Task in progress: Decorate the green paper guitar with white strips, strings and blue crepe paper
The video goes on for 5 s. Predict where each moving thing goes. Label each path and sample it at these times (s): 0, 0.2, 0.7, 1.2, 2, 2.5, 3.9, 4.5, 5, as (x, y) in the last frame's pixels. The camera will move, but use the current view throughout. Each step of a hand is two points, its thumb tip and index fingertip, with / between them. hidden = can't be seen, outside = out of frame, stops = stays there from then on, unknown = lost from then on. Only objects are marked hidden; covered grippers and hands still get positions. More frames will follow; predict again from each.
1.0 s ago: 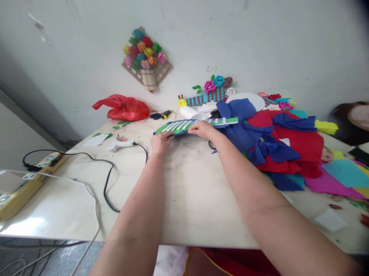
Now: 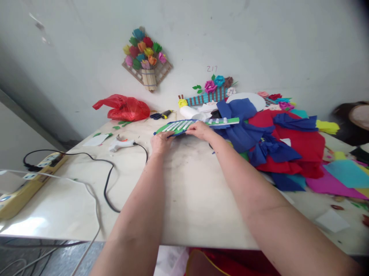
right hand: (187, 132)/(187, 134) (187, 134)/(188, 135) (185, 133)/(187, 135) (186, 132)/(187, 135) (186, 132)/(188, 135) (185, 132)/(186, 135) (178, 137)/(182, 138) stops

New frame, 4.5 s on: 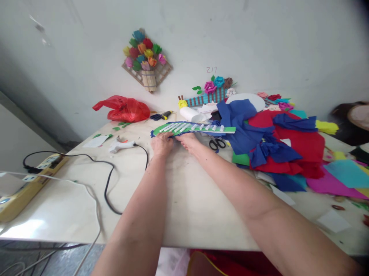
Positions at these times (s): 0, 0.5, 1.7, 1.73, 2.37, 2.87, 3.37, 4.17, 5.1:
green paper guitar with white strips and blue crepe backing: (189, 128) (188, 128) (189, 126) (189, 126) (191, 123) (193, 118) (183, 122) (183, 124) (192, 137)
left hand: (169, 139)/(173, 134) (171, 139)/(173, 134) (173, 137)/(177, 134) (173, 137)/(177, 134) (163, 129)/(168, 133) (179, 128)/(181, 133) (171, 132)/(171, 135) (165, 133)/(165, 134) (171, 136)/(172, 136)
right hand: (175, 136)/(181, 139) (177, 136)/(182, 139) (180, 131)/(179, 137) (179, 132)/(179, 137) (181, 133)/(184, 134) (182, 130)/(187, 132) unknown

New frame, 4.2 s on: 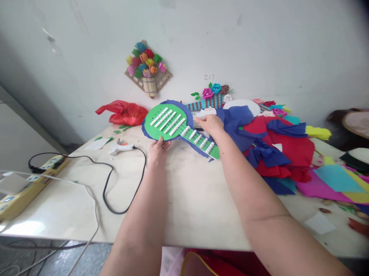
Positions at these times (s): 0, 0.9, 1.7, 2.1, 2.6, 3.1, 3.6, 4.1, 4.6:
green paper guitar with white strips and blue crepe backing: (180, 129) (188, 141) (186, 145) stops
left hand: (163, 137)/(163, 138) (169, 140)/(170, 140) (167, 140)/(160, 139) (168, 139)/(161, 134) (172, 146)/(173, 138) (175, 146)/(172, 136) (175, 146)/(172, 136) (175, 147)/(175, 140) (175, 146)/(174, 143)
right hand: (194, 118)/(201, 126) (191, 140)/(196, 139) (179, 143)/(181, 140) (181, 144)/(179, 144) (182, 145)/(180, 143) (182, 144)/(180, 143) stops

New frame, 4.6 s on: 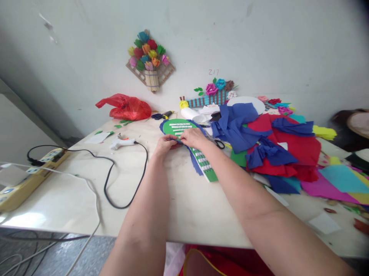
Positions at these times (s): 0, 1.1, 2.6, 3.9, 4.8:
left hand: (178, 142)/(177, 139) (179, 140)/(167, 131) (176, 139)/(175, 133) (175, 140)/(172, 132) (173, 139)/(168, 131)

